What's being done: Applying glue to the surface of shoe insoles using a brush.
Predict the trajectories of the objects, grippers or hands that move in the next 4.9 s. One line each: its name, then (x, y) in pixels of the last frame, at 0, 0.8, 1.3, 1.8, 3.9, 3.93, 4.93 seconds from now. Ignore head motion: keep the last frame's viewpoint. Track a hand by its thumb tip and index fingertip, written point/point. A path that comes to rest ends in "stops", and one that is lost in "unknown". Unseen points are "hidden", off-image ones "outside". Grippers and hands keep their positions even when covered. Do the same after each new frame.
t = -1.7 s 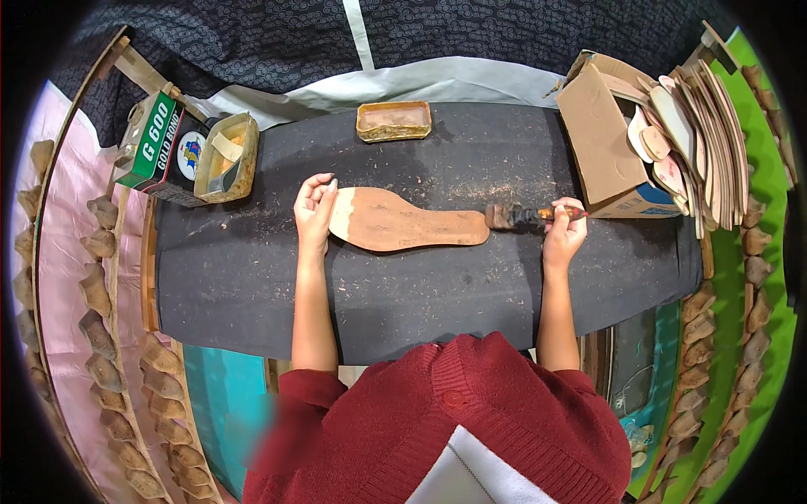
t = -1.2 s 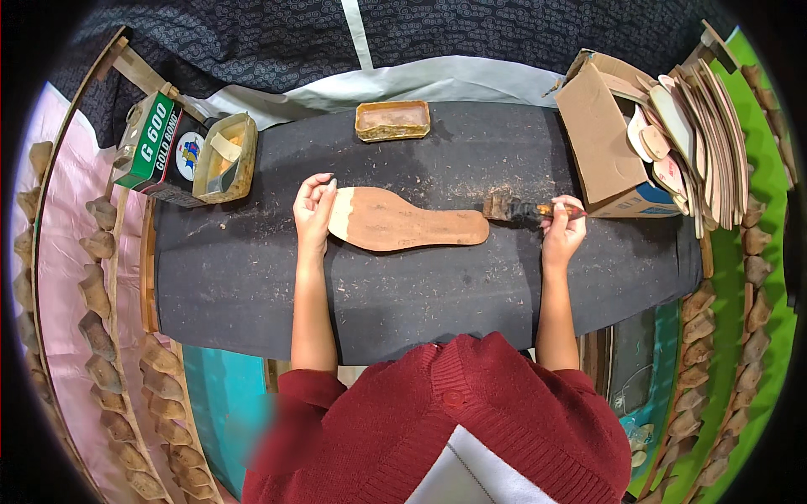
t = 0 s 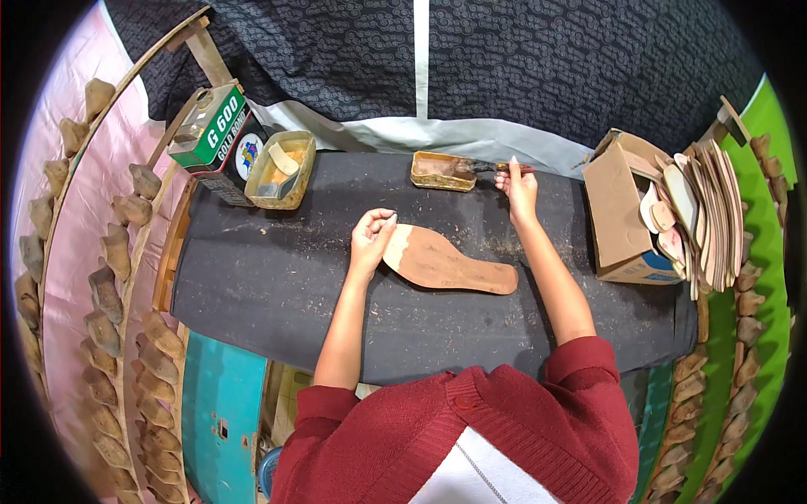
brown insole with pale toe: (446, 265) (447, 259) (430, 266) (301, 422) (323, 476) stops
glue brush with wooden handle: (488, 168) (479, 167) (472, 165) stops
left hand: (394, 220)/(392, 213) (391, 222)/(394, 211) (372, 230)/(362, 210) (239, 398)/(215, 379) (298, 483)/(295, 480) (303, 485)/(299, 483) (404, 431)/(397, 423)
right hand: (515, 158)/(508, 166) (496, 170)/(496, 169) (435, 201)/(434, 202) (255, 391)/(256, 383) (342, 465)/(342, 459) (343, 465)/(343, 459) (460, 418)/(453, 408)

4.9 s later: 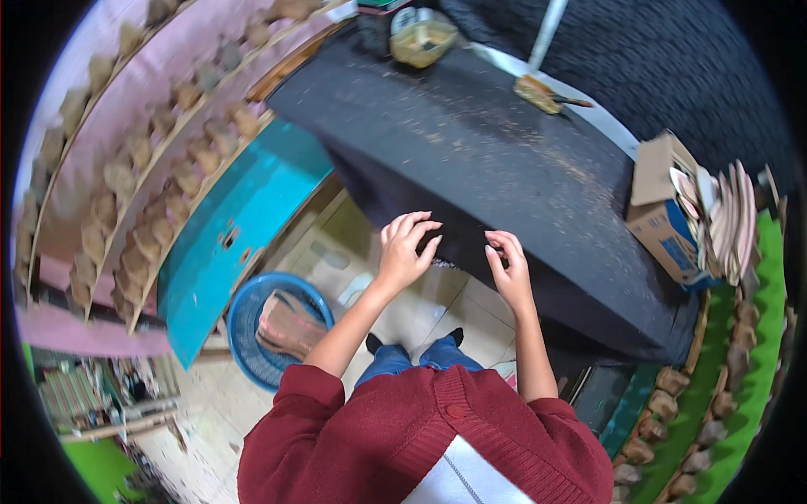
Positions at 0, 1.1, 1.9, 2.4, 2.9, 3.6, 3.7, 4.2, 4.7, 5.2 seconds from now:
glue brush with wooden handle: (560, 100) (560, 100) (560, 100) (560, 100) (560, 100) (560, 100) (560, 100) (560, 100) (565, 99) (530, 69)
pink insole with red lettering: hidden (747, 234) (749, 228) (755, 231) (613, 226) (501, 154) stops
left hand: (436, 241)/(435, 229) (701, 265)/(718, 254) (713, 256)/(726, 245) (717, 217)/(720, 206) (577, 158)/(577, 170) (455, 129)/(449, 131) (458, 124)/(452, 128) (453, 138)/(454, 100) stops
right hand: (490, 250)/(489, 237) (730, 283)/(742, 286) (739, 268)/(752, 269) (736, 284)/(751, 284) (631, 293)/(652, 269) (554, 194)/(555, 165) (553, 186)/(553, 159) (582, 143)/(589, 134) (580, 94)/(579, 98) (530, 57)/(536, 60)

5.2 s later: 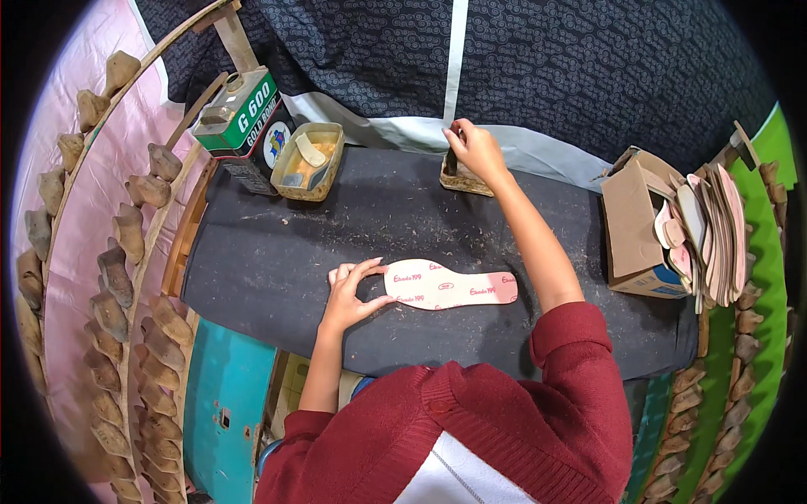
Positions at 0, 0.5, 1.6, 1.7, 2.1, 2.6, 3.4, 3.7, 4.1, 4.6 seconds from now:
glue brush with wooden handle: (454, 151) (510, 157) (490, 209) (472, 233) (474, 252) (480, 255) (477, 256) (466, 267) (453, 269) (445, 264)
left hand: (392, 300)/(379, 259) (385, 288)/(381, 259) (392, 302)/(382, 256) (393, 303)/(382, 257) (393, 301)/(382, 256) (383, 280)/(379, 257) (385, 289)/(391, 279) (387, 286)/(388, 281) stops
right hand: (449, 134)/(457, 132) (535, 142)/(531, 147) (533, 212)/(521, 213) (519, 227)/(507, 228) (520, 255)/(509, 250) (527, 258)/(514, 253) (526, 258)/(513, 252) (516, 260)/(505, 255) (489, 265)/(490, 258) (475, 253)/(479, 250)

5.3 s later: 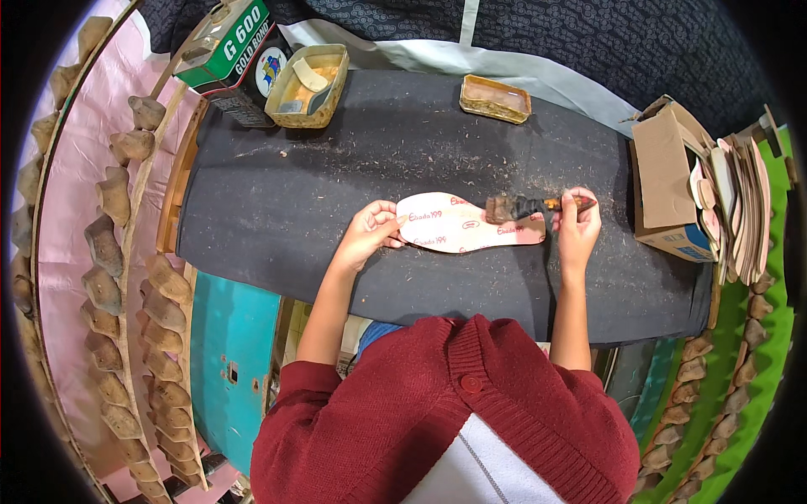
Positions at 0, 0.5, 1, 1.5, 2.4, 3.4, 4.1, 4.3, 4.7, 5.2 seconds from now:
glue brush with wooden handle: (533, 207) (483, 206) (490, 194) (519, 202) (557, 204) (574, 198) (576, 209) (548, 219) (558, 108) (523, 82)
right hand: (565, 194)/(567, 191) (512, 191)/(515, 187) (506, 173)/(513, 168) (535, 181)/(540, 177) (575, 187)/(578, 185) (590, 179)/(593, 178) (595, 192)/(598, 191) (571, 200)/(575, 196) (582, 97)/(587, 97) (522, 64)/(528, 61)

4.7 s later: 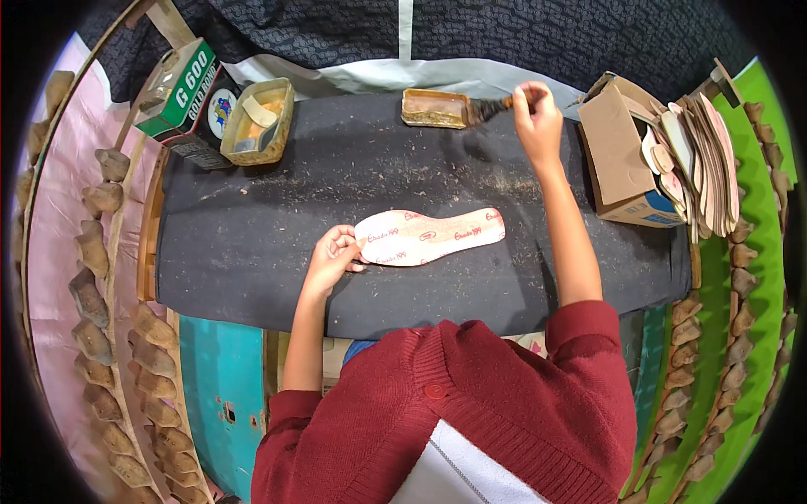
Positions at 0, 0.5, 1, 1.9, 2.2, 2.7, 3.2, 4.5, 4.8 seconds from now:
glue brush with wooden handle: (496, 106) (462, 87) (483, 89) (521, 207) (499, 204) (548, 227) (499, 216) (497, 229) (535, 242)
pink insole with red lettering: (429, 236) (430, 235) (432, 222) (474, 213) (482, 220) (483, 221) (485, 229) stops
left hand: (364, 241)/(360, 235) (365, 240)/(362, 232) (363, 217)/(363, 212) (415, 193)/(410, 187) (428, 201)/(426, 189) (427, 205)/(421, 198) (434, 213)/(426, 205) (438, 219)/(429, 212) (437, 220)/(427, 213)
right hand: (518, 91)/(523, 90) (459, 70)/(465, 65) (496, 75)/(501, 73) (561, 196)/(559, 195) (531, 191)/(532, 187) (575, 218)/(578, 215) (507, 205)/(515, 199) (510, 217)/(518, 211) (539, 230)/(547, 225)

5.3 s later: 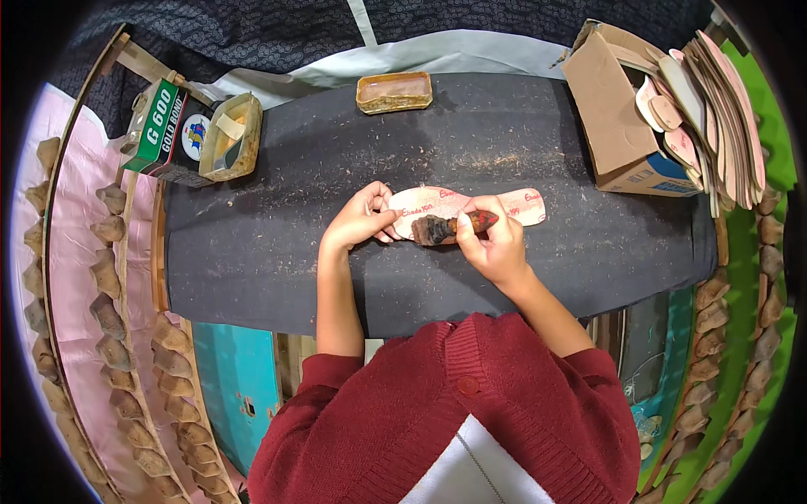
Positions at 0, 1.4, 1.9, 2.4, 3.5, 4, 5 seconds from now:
glue brush with wooden handle: (451, 227) (483, 223) (528, 207) (556, 200) (561, 198) (549, 169) (426, 53)
pink insole with red lettering: (462, 210) (461, 212) (460, 215) (457, 214) hidden (451, 210) (395, 192)
right hand: (461, 219)/(471, 208) (498, 210)/(505, 203) (545, 189)/(550, 187) (569, 182)/(574, 181) (578, 182)/(582, 181) (579, 141)/(581, 141) (438, 26)/(442, 28)

